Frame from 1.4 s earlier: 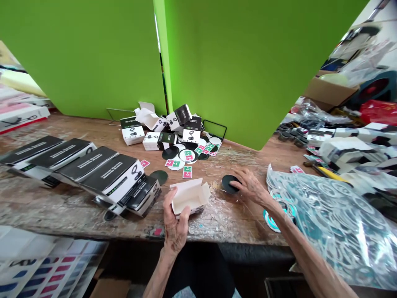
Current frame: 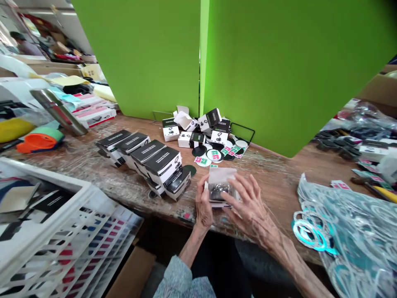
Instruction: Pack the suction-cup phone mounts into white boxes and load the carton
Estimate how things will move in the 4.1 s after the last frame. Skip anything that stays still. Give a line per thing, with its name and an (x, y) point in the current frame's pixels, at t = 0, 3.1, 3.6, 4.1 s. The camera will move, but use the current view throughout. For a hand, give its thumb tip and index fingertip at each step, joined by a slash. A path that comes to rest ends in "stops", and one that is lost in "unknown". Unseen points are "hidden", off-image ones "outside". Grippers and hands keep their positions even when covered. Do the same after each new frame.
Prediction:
black and white product box: (221, 187) (222, 200) (209, 202) (209, 202)
left hand: (204, 189)/(208, 177) (220, 212)/(216, 194) (112, 172)/(87, 161) (108, 143)/(113, 142)

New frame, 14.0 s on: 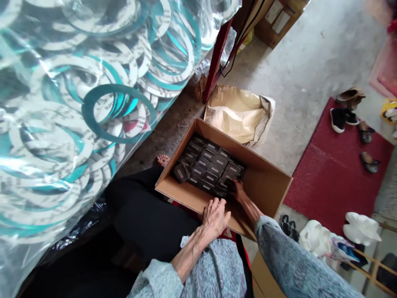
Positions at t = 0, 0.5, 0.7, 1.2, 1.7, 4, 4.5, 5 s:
black and white product box: (181, 172) (181, 172) (179, 174) (196, 169) (234, 163) hidden hidden hidden

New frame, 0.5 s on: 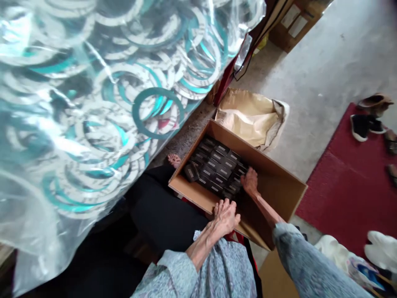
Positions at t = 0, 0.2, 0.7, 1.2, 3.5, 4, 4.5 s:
black and white product box: (192, 171) (189, 173) (206, 169) (244, 166) hidden hidden hidden
right hand: (233, 174)/(234, 165) (205, 183)/(197, 169) (209, 176)/(211, 162) (249, 174)/(250, 163) unknown

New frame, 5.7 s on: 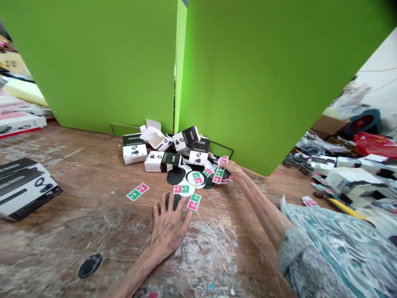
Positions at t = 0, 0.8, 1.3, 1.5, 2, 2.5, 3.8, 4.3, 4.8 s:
black round disc: hidden (223, 178) (229, 194) (232, 201) (211, 203) stops
bunch of pink and green packets: hidden (220, 171) (223, 184) (227, 191) (232, 183) (221, 231) (252, 220) (223, 204) (223, 204)
left hand: (186, 212)/(184, 198) (211, 181)/(206, 180) (223, 184)/(216, 192) (229, 190)/(223, 196) (220, 190)/(217, 181) (215, 234)/(219, 231) (204, 213)/(202, 239) (205, 183)/(201, 174) (194, 191)/(191, 181)

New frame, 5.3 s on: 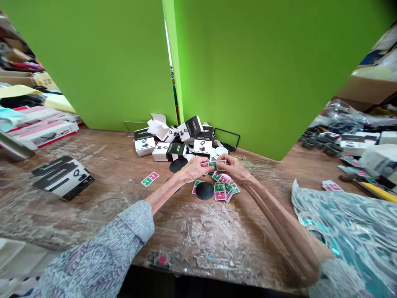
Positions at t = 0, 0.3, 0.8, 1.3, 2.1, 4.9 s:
bunch of pink and green packets: (225, 189) (225, 189) (216, 181) (211, 175) stops
bunch of teal and white rings: (324, 251) (324, 251) (324, 251) (326, 242) (338, 233) hidden
clear plastic bag of rings: (354, 232) (354, 232) (354, 232) (354, 232) outside (308, 178)
left hand: (215, 167)/(209, 170) (212, 163)/(205, 171) (203, 184)/(204, 174) (226, 209)/(226, 202) (333, 245)/(329, 215) unknown
right hand: (216, 163)/(219, 163) (218, 159)/(221, 166) (217, 187)/(219, 174) (313, 255)/(322, 232) (375, 253)/(360, 250) (293, 137)/(285, 132)

